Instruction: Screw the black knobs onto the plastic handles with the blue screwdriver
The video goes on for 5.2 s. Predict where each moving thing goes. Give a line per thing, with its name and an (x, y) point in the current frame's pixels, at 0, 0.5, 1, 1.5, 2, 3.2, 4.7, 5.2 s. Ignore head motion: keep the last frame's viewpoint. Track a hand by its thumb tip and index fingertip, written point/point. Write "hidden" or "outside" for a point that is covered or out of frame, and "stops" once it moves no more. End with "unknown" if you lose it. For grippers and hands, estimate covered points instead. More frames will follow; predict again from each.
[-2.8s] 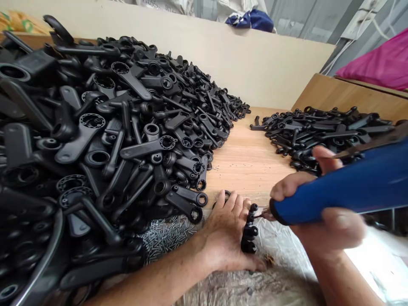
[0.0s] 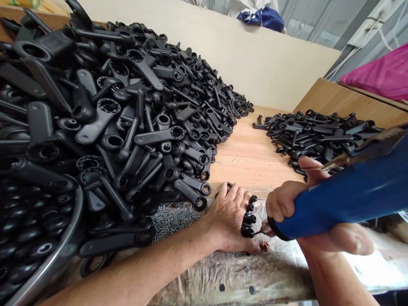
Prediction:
blue electric screwdriver: (347, 194) (339, 200) (331, 205) (346, 186) (368, 155) (372, 144) (371, 144) (376, 143)
left hand: (269, 257)/(253, 199) (263, 251)/(251, 197) (266, 256)/(252, 194) (270, 256)/(251, 194) (270, 258)/(249, 190) (187, 226)/(201, 226) (261, 229)/(249, 211) (258, 232)/(253, 219)

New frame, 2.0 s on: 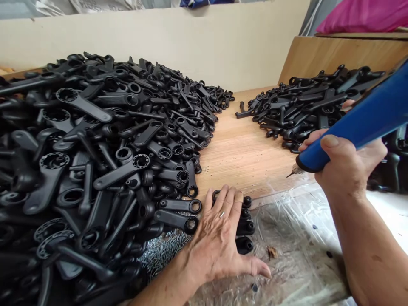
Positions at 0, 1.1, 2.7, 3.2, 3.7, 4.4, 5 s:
blue electric screwdriver: (360, 121) (364, 103) (362, 104) (367, 102) (365, 126) (359, 192) (331, 196)
left hand: (275, 273)/(241, 193) (165, 271)/(190, 257) (254, 245)/(241, 223) (254, 247)/(248, 230) (254, 280)/(232, 196) (273, 260)/(250, 197) (274, 262)/(251, 202)
right hand: (320, 139)/(334, 121) (303, 133)/(322, 130) (303, 138)/(322, 131) (309, 138)/(320, 128) unknown

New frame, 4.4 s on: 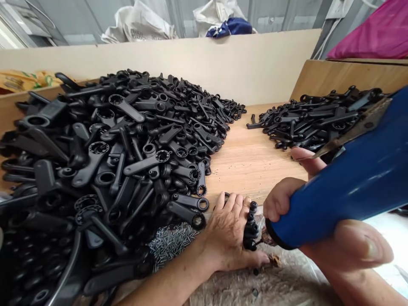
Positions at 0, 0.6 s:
blue electric screwdriver: (347, 183) (322, 182)

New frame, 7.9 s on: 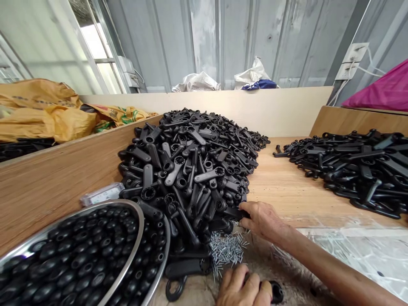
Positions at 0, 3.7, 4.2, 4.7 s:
black plastic crank handle: (235, 213) hidden hidden (277, 244)
handful of small black knobs: hidden (34, 275) (36, 221) (270, 220)
right hand: (246, 220)/(241, 218) (57, 276)/(62, 271) (73, 226)/(57, 231) (255, 218)/(257, 214)

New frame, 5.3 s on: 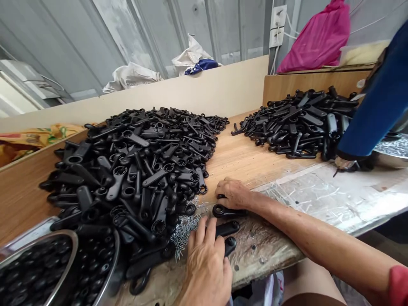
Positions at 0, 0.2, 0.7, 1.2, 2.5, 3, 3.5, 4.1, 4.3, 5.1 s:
black plastic crank handle: (228, 247) (230, 246) (226, 248) outside outside outside outside outside outside (269, 235)
black plastic crank handle: (225, 229) (225, 229) (225, 229) (225, 229) (225, 229) (225, 229) (225, 229) (225, 229) (225, 229) (232, 235)
handful of small black knobs: (222, 196) (223, 193) (231, 198) stops
small black knob: hidden hidden (236, 178) outside outside outside outside outside outside (284, 222)
left hand: (218, 255)/(223, 243) (220, 258)/(223, 241) (218, 262)/(225, 250) outside outside outside outside outside outside/(242, 283) (223, 252)/(231, 229)
right hand: (216, 202)/(217, 198) (215, 198)/(216, 195) (225, 180)/(223, 174) outside outside outside outside outside outside (279, 226)/(279, 227)

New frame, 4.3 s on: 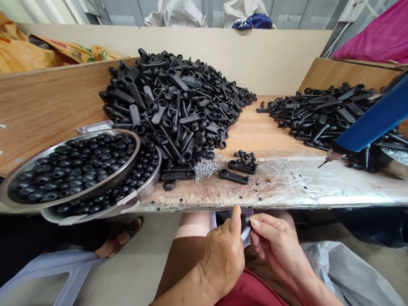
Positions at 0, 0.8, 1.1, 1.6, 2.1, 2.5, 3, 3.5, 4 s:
black plastic crank handle: (243, 224) (274, 181) stops
black plastic crank handle: (233, 177) (238, 182) (243, 187) (235, 197) (221, 215) (239, 219) (237, 215) (239, 213) (254, 182)
small black knob: (251, 223) (290, 175) (290, 171) (290, 173) (291, 175) (291, 175) (291, 175) (291, 175) hidden
small black knob: hidden hidden hidden (251, 160) (253, 187) (267, 218) (269, 224) (258, 222) (261, 161)
left hand: (239, 233)/(240, 207) (234, 184)/(243, 173) (231, 190)/(238, 187) unknown
right hand: (249, 220)/(251, 235) (281, 182)/(279, 185) (278, 173)/(278, 169) (249, 161)/(251, 161) (250, 186)/(249, 187) (261, 227)/(258, 223) (263, 232)/(262, 218) (251, 224)/(244, 221) (263, 162)/(261, 166)

